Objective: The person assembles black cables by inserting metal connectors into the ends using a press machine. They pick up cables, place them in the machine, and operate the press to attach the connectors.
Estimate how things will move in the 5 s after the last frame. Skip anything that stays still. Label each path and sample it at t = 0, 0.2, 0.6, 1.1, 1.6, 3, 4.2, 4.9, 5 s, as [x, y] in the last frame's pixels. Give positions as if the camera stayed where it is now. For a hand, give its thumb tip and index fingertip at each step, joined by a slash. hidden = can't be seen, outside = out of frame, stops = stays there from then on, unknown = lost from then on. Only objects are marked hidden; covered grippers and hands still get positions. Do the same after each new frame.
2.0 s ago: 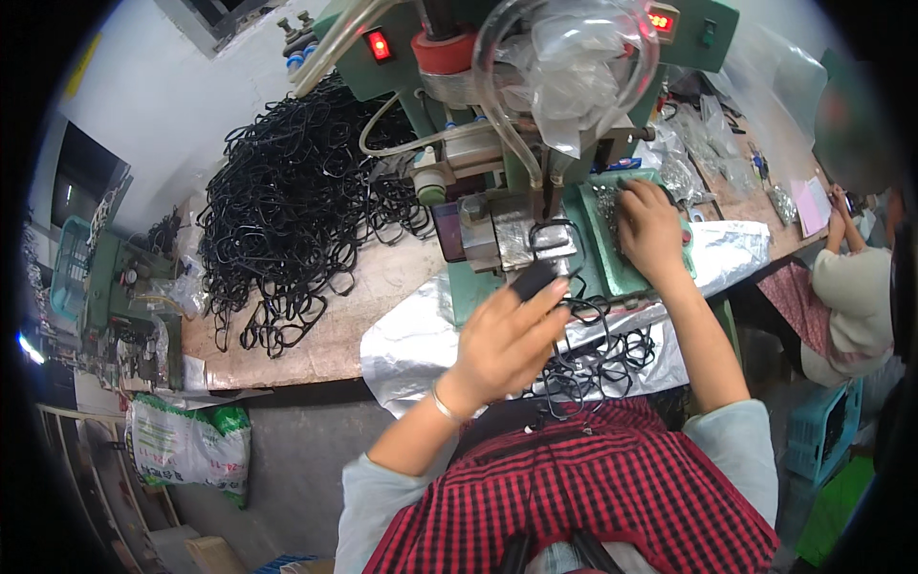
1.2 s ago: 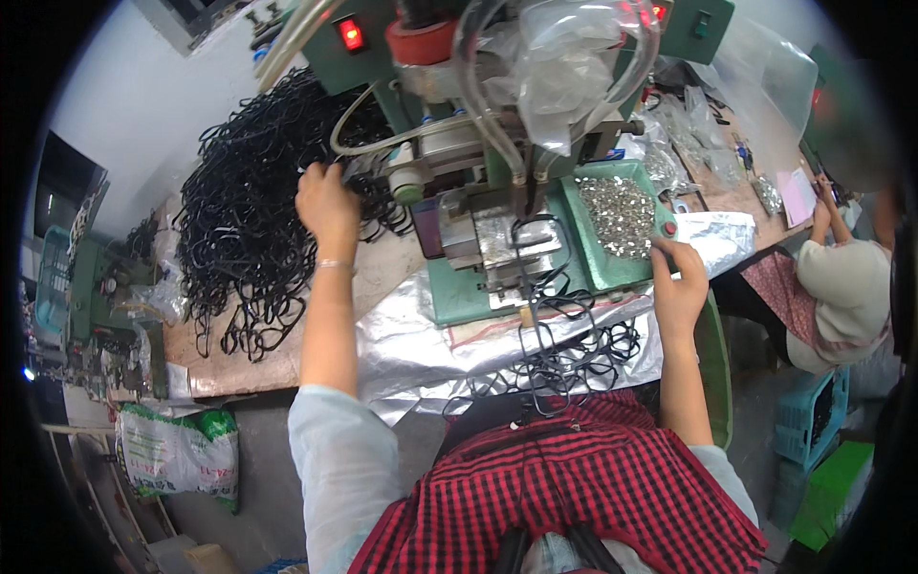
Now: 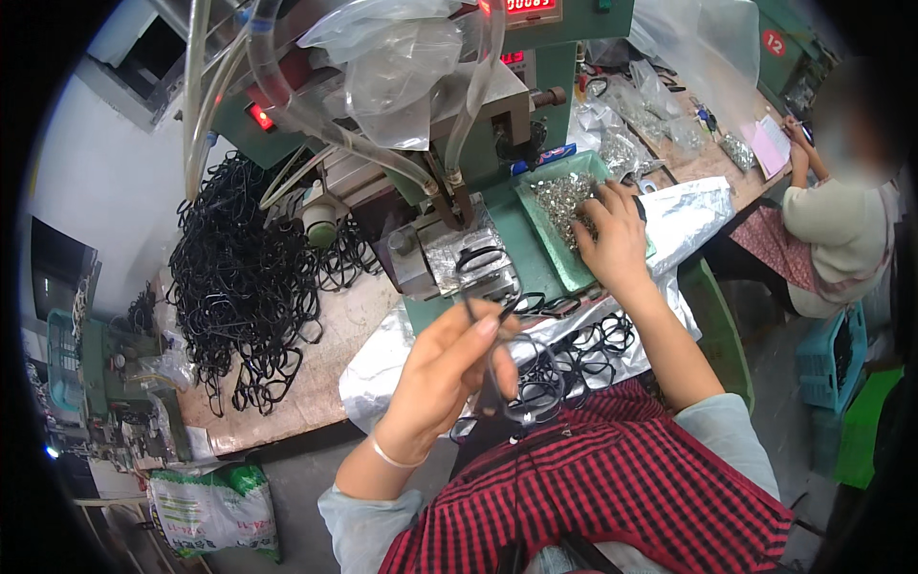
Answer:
black eyeglass frame: [502, 337] [490, 292] [500, 297] [491, 309] [491, 309] hidden hidden hidden hidden
left hand: [484, 316]/[504, 313] [486, 291]/[512, 300] [486, 318]/[506, 320] [326, 231]/[312, 229] [308, 271]/[305, 279] [303, 303]/[299, 300] [305, 370]/[290, 358] [448, 385]/[449, 375] [484, 386]/[486, 376]
right hand: [582, 224]/[588, 209] [586, 209]/[590, 200] [588, 202]/[588, 194] [561, 228]/[560, 218] [583, 265]/[578, 253] [641, 192]/[636, 174] [725, 154]/[720, 161] [729, 170]/[723, 170] [711, 154]/[707, 155]

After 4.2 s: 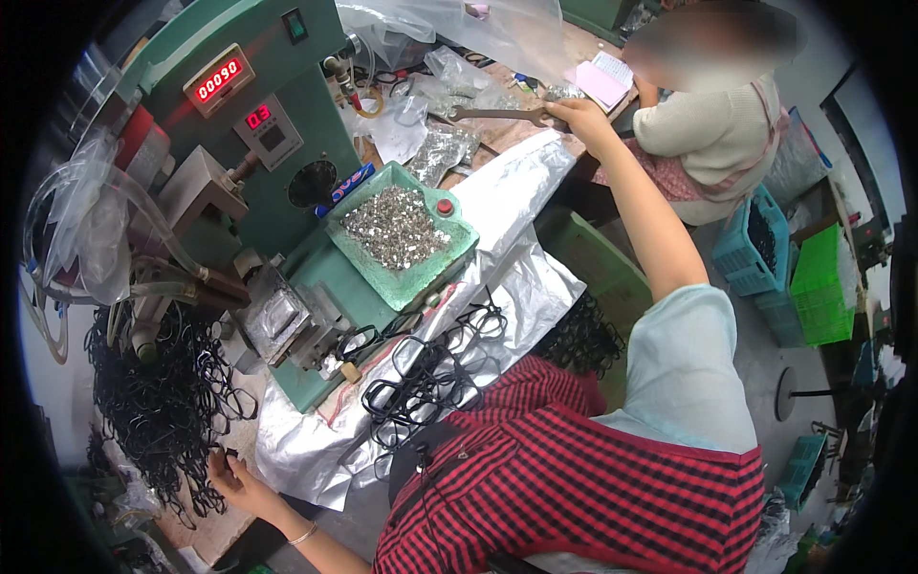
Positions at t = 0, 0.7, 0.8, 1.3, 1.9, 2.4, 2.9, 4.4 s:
large rusty wrench: [505, 113] [497, 118] [519, 117] [537, 101] [484, 131] stops
left hand: [228, 460]/[213, 453] [324, 435]/[320, 426] [354, 426]/[351, 416] [436, 481]/[431, 454] [461, 470]/[457, 455] [432, 501]/[418, 486] [410, 421]/[404, 417] [422, 416]/[418, 398]
right hand: [545, 106]/[544, 114] [551, 120]/[548, 122] [532, 111]/[530, 114] [565, 110]/[562, 112] [496, 397]/[485, 388] [451, 419]/[455, 409] [468, 452]/[463, 447] [509, 376]/[491, 368]

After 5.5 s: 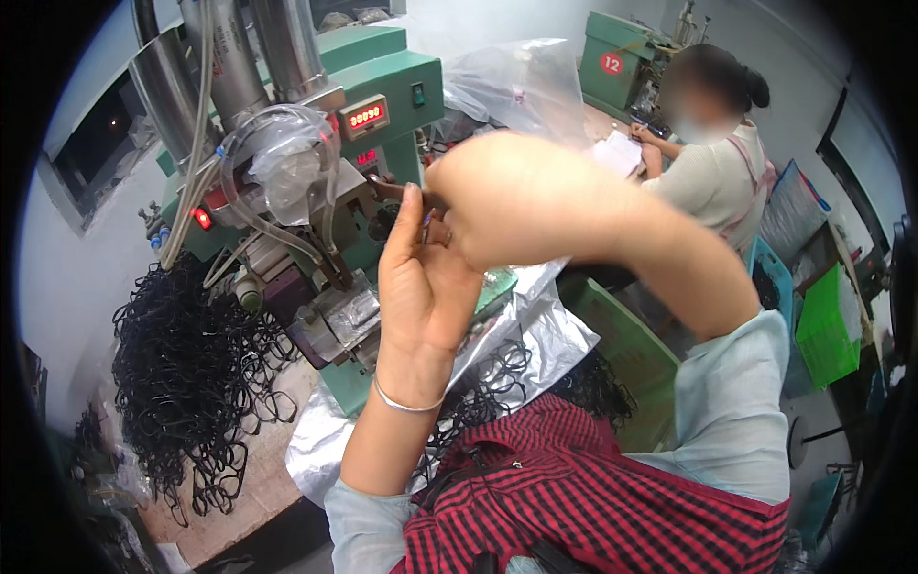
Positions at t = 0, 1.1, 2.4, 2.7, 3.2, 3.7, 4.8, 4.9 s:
small open-end steel wrench: [399, 191] [399, 225] [388, 231] [438, 254] [543, 303] hidden hidden hidden
left hand: [408, 195]/[442, 180] [418, 161]/[443, 139] [372, 155]/[373, 133] [419, 137]/[401, 128] [387, 429]/[378, 416] [459, 449]/[449, 447] [425, 534]/[420, 513] [428, 535]/[422, 513]
right hand: [465, 227]/[467, 214] [409, 286]/[421, 277] [403, 311]/[412, 278] [415, 307]/[419, 300] [526, 309]/[506, 322] [505, 456]/[504, 449] [540, 439]/[527, 443] [538, 436]/[526, 439]

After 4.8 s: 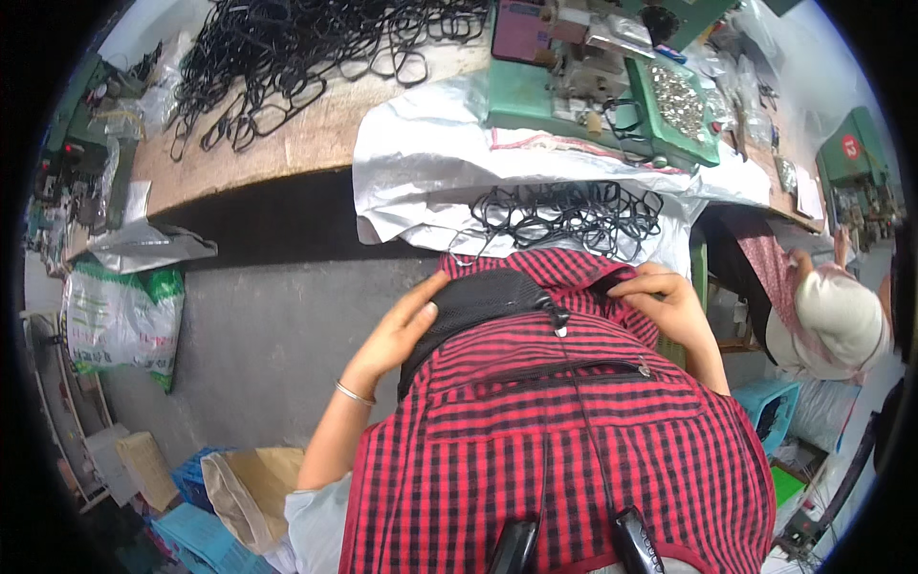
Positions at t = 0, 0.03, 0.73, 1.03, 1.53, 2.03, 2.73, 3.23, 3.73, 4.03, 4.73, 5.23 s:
black eyeglass frame: hidden hidden hidden hidden [569, 248] [581, 215] [637, 82] [631, 76] [630, 79] [630, 79] [630, 79] [641, 81]
left hand: [434, 308]/[445, 282] [436, 310]/[447, 284] [388, 51]/[369, 53] [387, 33]/[372, 38] [567, 230]/[576, 231] [591, 220]/[584, 221] [619, 80]/[639, 79] [622, 72]/[637, 70] [639, 269]/[661, 274] [601, 284]/[606, 275] [393, 59]/[384, 47] outside
right hand: [632, 301]/[618, 294] [635, 296]/[622, 289] [654, 266]/[652, 261] [689, 143]/[701, 132] [667, 267]/[666, 254] [598, 322]/[600, 317] [676, 123]/[682, 118] [680, 97]/[687, 92] [709, 158]/[697, 163] [688, 310]/[682, 312] [673, 65]/[669, 55] [626, 21]/[638, 1]

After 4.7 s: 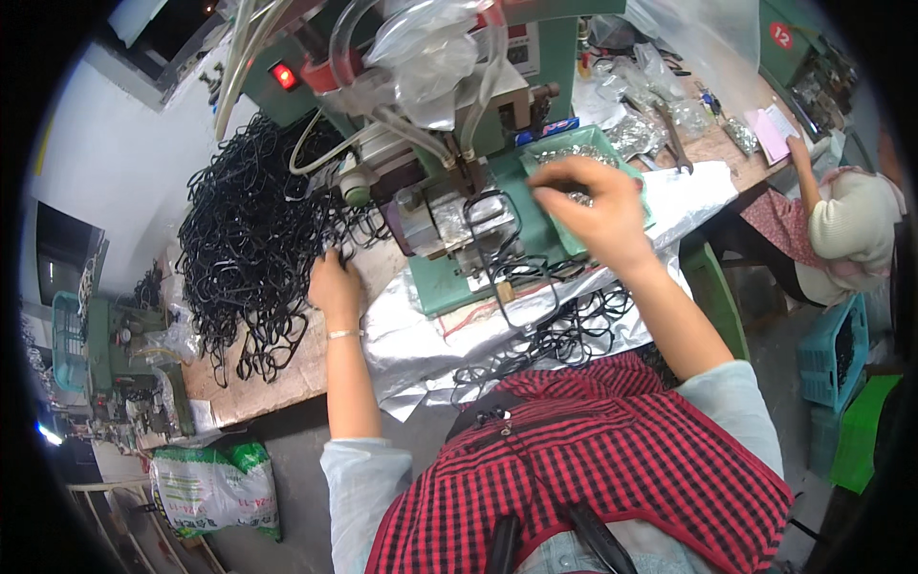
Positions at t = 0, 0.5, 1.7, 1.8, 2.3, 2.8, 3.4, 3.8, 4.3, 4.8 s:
black eyeglass frame: hidden [336, 158] [512, 241] [520, 259] [512, 260] [512, 260] [502, 250] hidden hidden hidden
black eyeglass frame: hidden hidden hidden hidden hidden hidden [320, 245] [460, 241] [508, 259] [517, 260]
left hand: [349, 263]/[336, 254] [331, 207]/[315, 198] [498, 288]/[508, 276] [473, 311]/[477, 295] [318, 209]/[311, 203] [313, 256]/[308, 251] [303, 251]/[298, 237] [446, 269]/[451, 262] [499, 283]/[508, 275] [298, 218]/[284, 220]
right hand: [547, 200]/[542, 186] [478, 196]/[484, 149] [574, 178]/[568, 165] [598, 168]/[592, 156] [575, 165]/[574, 157] [638, 241]/[636, 229] [487, 188]/[494, 136] [555, 192]/[548, 165] [569, 185]/[563, 173] [579, 184]/[576, 172]

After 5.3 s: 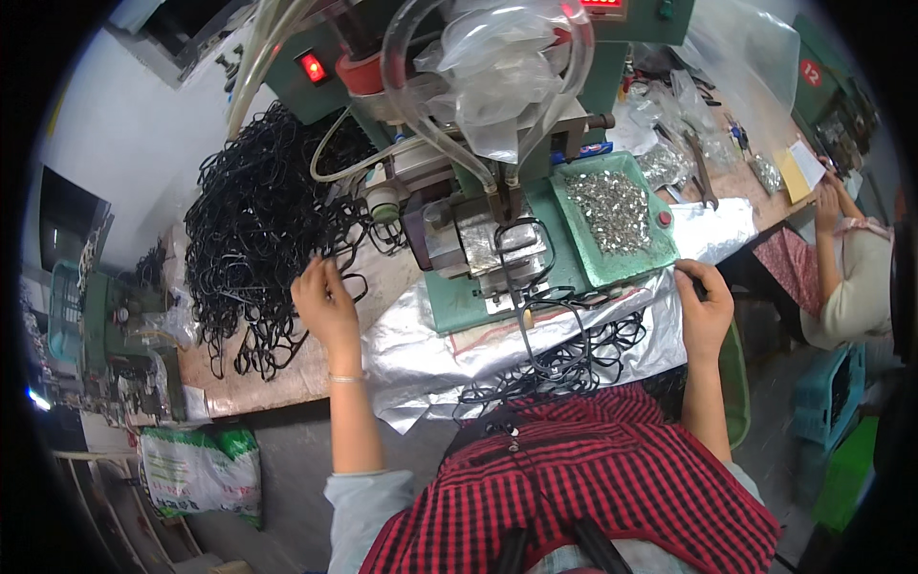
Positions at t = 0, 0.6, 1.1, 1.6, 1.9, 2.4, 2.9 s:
black eyeglass frame: [534, 290] [517, 271] hidden hidden hidden hidden hidden
black eyeglass frame: hidden [340, 257] [514, 304] hidden hidden hidden hidden
black eyeglass frame: hidden hidden hidden [315, 237] [536, 282] [611, 237] [625, 235]
left hand: [334, 263]/[331, 260] [311, 266]/[308, 251] [490, 321]/[489, 321] [333, 254]/[326, 242] [522, 311]/[530, 309] [533, 310]/[531, 303] [450, 243]/[406, 216]
right hand: [676, 276]/[677, 266] [514, 212]/[525, 151] [593, 222]/[592, 190] [519, 244]/[499, 214] [616, 217]/[622, 203] [632, 192]/[633, 185] [632, 196]/[629, 183]

